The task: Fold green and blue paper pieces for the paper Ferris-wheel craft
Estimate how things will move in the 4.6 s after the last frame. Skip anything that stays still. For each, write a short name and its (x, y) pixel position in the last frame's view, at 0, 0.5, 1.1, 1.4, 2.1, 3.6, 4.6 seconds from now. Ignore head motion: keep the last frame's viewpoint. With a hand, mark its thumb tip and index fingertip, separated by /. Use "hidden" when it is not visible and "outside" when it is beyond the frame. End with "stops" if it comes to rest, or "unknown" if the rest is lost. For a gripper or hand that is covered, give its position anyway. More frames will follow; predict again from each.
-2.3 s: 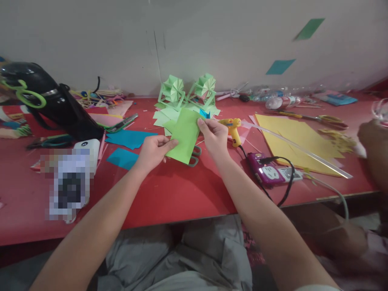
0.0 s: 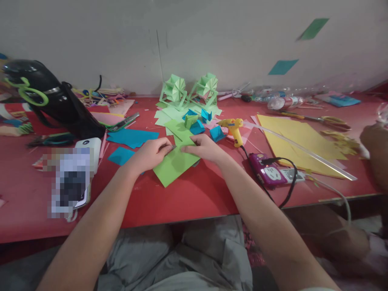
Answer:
folded lime-green paper sheet: (176, 165) (179, 151) (179, 167) (179, 168) (160, 151) (181, 141) (182, 149)
left hand: (172, 148)/(170, 152) (172, 142)/(172, 143) (176, 154)/(174, 158) (178, 155)/(176, 159) (155, 140)/(153, 144) (145, 135)/(147, 136) (179, 140)/(177, 140)
right hand: (179, 151)/(184, 152) (182, 140)/(182, 138) (181, 155)/(181, 158) (181, 156)/(180, 159) (191, 136)/(192, 141) (192, 132)/(190, 136) (181, 141)/(180, 139)

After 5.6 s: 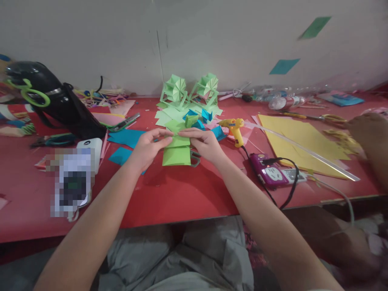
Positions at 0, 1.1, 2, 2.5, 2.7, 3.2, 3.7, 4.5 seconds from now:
left hand: (174, 137)/(173, 135) (174, 139)/(169, 134) (178, 141)/(173, 139) (181, 144)/(178, 140) (181, 143)/(178, 139) stops
right hand: (189, 140)/(178, 137) (182, 136)/(183, 140) (181, 139)/(186, 136) (178, 144)/(184, 140) (179, 141)/(185, 140) stops

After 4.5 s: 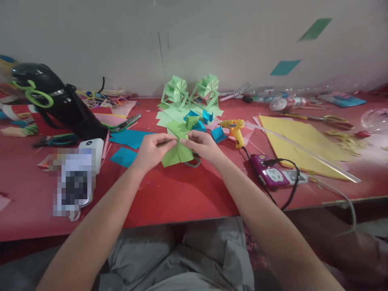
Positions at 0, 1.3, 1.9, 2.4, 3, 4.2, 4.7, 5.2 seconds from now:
folded lime-green paper sheet: (177, 152) (179, 143) (182, 146) (180, 142) (173, 144) (173, 144) stops
left hand: (181, 142)/(179, 140) (178, 144)/(172, 139) (181, 140)/(175, 137) (176, 135)/(174, 135) (176, 138)/(173, 131) stops
right hand: (180, 141)/(186, 143) (183, 138)/(187, 138) (180, 142)/(187, 141) (180, 145)/(183, 142) (177, 143)/(185, 141) (177, 145)/(184, 141) (185, 132)/(187, 141) (182, 135)/(188, 145)

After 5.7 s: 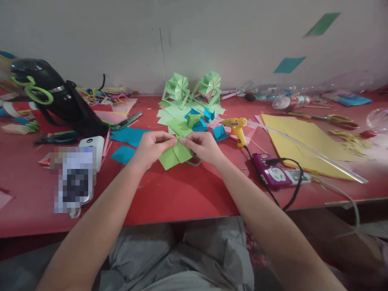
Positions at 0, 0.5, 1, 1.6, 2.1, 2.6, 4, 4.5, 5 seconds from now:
folded lime-green paper sheet: (175, 154) (173, 159) (171, 158) (168, 156) (173, 153) (182, 138) (179, 144) stops
left hand: (182, 141)/(177, 141) (182, 142)/(178, 144) (176, 137)/(172, 142) (172, 133)/(169, 138) (179, 139)/(175, 139) (170, 136)/(174, 132) (176, 137)/(172, 134) (177, 137)/(174, 135) (179, 139)/(174, 137)
right hand: (178, 139)/(187, 148) (177, 145)/(186, 153) (175, 144)/(184, 152) (178, 140)/(190, 150) (179, 140)/(184, 144) (180, 140)/(190, 144) (184, 137)/(179, 137) (182, 137)/(182, 139) (184, 135)/(183, 139)

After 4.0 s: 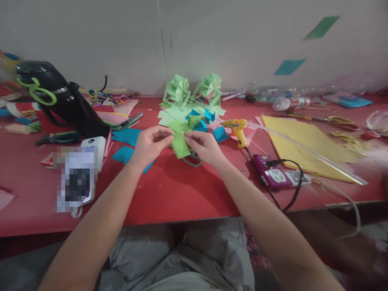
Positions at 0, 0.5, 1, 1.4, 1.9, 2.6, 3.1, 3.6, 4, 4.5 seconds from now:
folded lime-green paper sheet: (180, 145) (180, 145) (180, 143) (179, 143) (178, 147) (179, 148) (183, 143) (185, 138) stops
left hand: (177, 137)/(173, 135) (178, 138)/(175, 136) (180, 140)/(175, 138) (179, 140)/(175, 139) (180, 140)/(174, 143) (179, 139)/(174, 144) (183, 141)/(179, 141) (186, 146)/(179, 148) (181, 141)/(176, 135) (188, 147)/(185, 128)
right hand: (185, 138)/(180, 138) (183, 138)/(183, 140) (185, 136)/(183, 140) (184, 137)/(183, 141) (183, 138)/(185, 146) (184, 138)/(184, 142) (189, 132)/(190, 137) (192, 127)/(192, 133) (187, 133)/(190, 140) (184, 140)/(186, 141)

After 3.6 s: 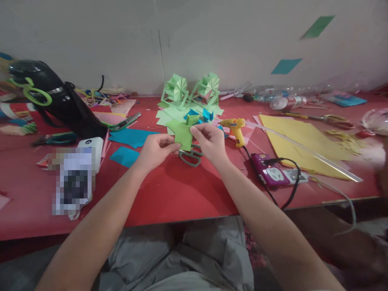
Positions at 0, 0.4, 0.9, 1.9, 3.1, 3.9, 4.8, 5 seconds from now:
folded lime-green paper sheet: (183, 137) (181, 135) (182, 136) (175, 139) (181, 151) (178, 144) (184, 152) (182, 151)
left hand: (184, 146)/(177, 148) (179, 140)/(174, 135) (186, 147)/(183, 128) (174, 139)/(172, 129) (181, 150)/(181, 140) (174, 133)/(169, 131) (184, 144)/(182, 144) (177, 132)/(179, 143)
right hand: (190, 127)/(191, 132) (185, 133)/(188, 140) (182, 140)/(184, 141) (184, 136)/(186, 140) (184, 138)/(187, 139) (176, 152)/(177, 143) (189, 143)/(177, 143) (190, 143)/(174, 143)

